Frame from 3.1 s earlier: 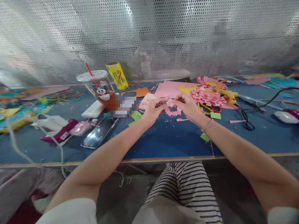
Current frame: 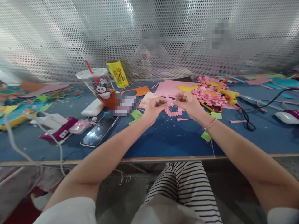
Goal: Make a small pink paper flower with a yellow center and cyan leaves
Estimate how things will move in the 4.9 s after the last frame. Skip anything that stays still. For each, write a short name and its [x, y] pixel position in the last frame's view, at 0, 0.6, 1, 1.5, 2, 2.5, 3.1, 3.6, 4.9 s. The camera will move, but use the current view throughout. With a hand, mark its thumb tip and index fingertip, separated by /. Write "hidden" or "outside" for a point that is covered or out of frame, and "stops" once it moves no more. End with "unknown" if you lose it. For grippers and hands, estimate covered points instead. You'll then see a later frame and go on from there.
pink fringed paper ring: [173, 108] [174, 108] [174, 108] [174, 108] [175, 110] [176, 109] [173, 109] [173, 108] [166, 104]
left hand: [170, 105]/[169, 103] [170, 106]/[168, 103] [170, 106]/[168, 104] [170, 107]/[169, 104] [171, 107]/[170, 105] [172, 108]/[170, 106] [172, 106]/[169, 105] [171, 106]/[170, 105] [163, 101]/[159, 98]

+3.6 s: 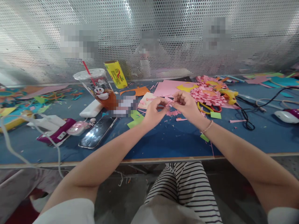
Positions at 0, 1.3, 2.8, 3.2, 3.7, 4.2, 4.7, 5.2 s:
pink fringed paper ring: [172, 108] [165, 104] [160, 100] [161, 100] [165, 100] [166, 101] [168, 103] [170, 107]
left hand: [170, 107]/[169, 105] [162, 101]/[158, 98] [157, 100]/[152, 98] [159, 100]/[153, 98] [163, 103]/[157, 98] [166, 104]/[159, 99] [167, 106]/[162, 100] [165, 104]/[165, 100]

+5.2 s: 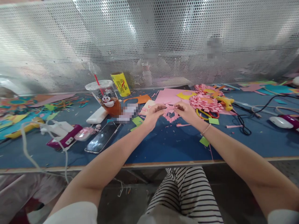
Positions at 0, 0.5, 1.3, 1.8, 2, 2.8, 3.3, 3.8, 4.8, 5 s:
pink fringed paper ring: [171, 114] [170, 117] [170, 119] [170, 119] [170, 119] [170, 121] [171, 121] [170, 119] stops
left hand: [166, 111]/[166, 107] [169, 113]/[166, 109] [170, 114]/[167, 114] stops
right hand: [174, 109]/[173, 109] [172, 112]/[171, 112] [171, 114]/[170, 114] [171, 114]/[170, 113] [171, 114]/[170, 114] [170, 113]/[171, 114] [170, 112]/[171, 111] [172, 113]/[171, 110] [171, 112]/[169, 112] [170, 111]/[171, 112]

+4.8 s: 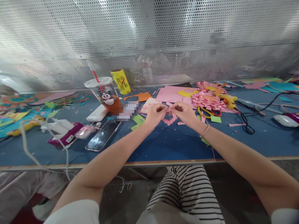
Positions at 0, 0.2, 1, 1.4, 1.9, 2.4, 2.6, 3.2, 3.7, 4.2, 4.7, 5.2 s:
pink fringed paper ring: [170, 116] [170, 117] [173, 111] [175, 106] [173, 108] [173, 109] stops
right hand: [172, 110]/[170, 110] [171, 109]/[172, 110] [176, 105]/[178, 104] [180, 101]/[182, 98] [174, 105]/[176, 102] stops

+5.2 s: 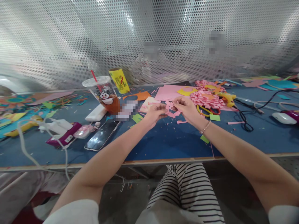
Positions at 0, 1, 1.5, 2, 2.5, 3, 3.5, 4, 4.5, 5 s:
pink fringed paper ring: [173, 110] [171, 113] [171, 113] [171, 113] [172, 113] [172, 113] [172, 114] [171, 116] [172, 112] [172, 110]
left hand: [169, 111]/[166, 107] [170, 108]/[167, 110] [170, 109]/[168, 110] [170, 108]/[169, 110] [171, 109]/[170, 111] [169, 109]/[169, 111] [170, 111]/[169, 111] [170, 113]/[170, 112] [169, 112]/[172, 111] [166, 109]/[169, 107]
right hand: [174, 104]/[174, 102] [173, 105]/[172, 107] [170, 107]/[173, 107] [171, 107]/[172, 105] [172, 103]/[172, 105] [169, 108]/[170, 105] [169, 109]/[170, 106] [169, 110]/[170, 108] [170, 106]/[171, 105] [172, 106]/[173, 102]

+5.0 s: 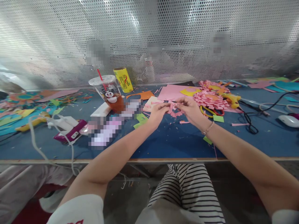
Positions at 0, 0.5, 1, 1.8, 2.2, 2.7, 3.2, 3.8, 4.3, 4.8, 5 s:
pink fringed paper ring: [176, 110] [177, 107] [175, 106] [173, 105] [172, 111] [171, 113] stops
left hand: [170, 109]/[172, 107] [167, 104]/[167, 107] [172, 106]/[167, 108] [171, 105]/[167, 107] [171, 107]/[169, 107] [173, 109]/[171, 110] [174, 109]/[171, 110] [174, 110]/[171, 111] [173, 110]/[169, 111] [174, 110]/[168, 112] [174, 110]/[169, 110]
right hand: [176, 105]/[177, 102] [179, 102]/[181, 100] [179, 102]/[180, 100] [178, 102]/[179, 100] [180, 100]/[178, 100] [174, 107]/[175, 106] [174, 107]/[174, 108] [174, 106]/[175, 107] [173, 108]/[173, 109] [173, 108]/[172, 110] [173, 107]/[173, 107]

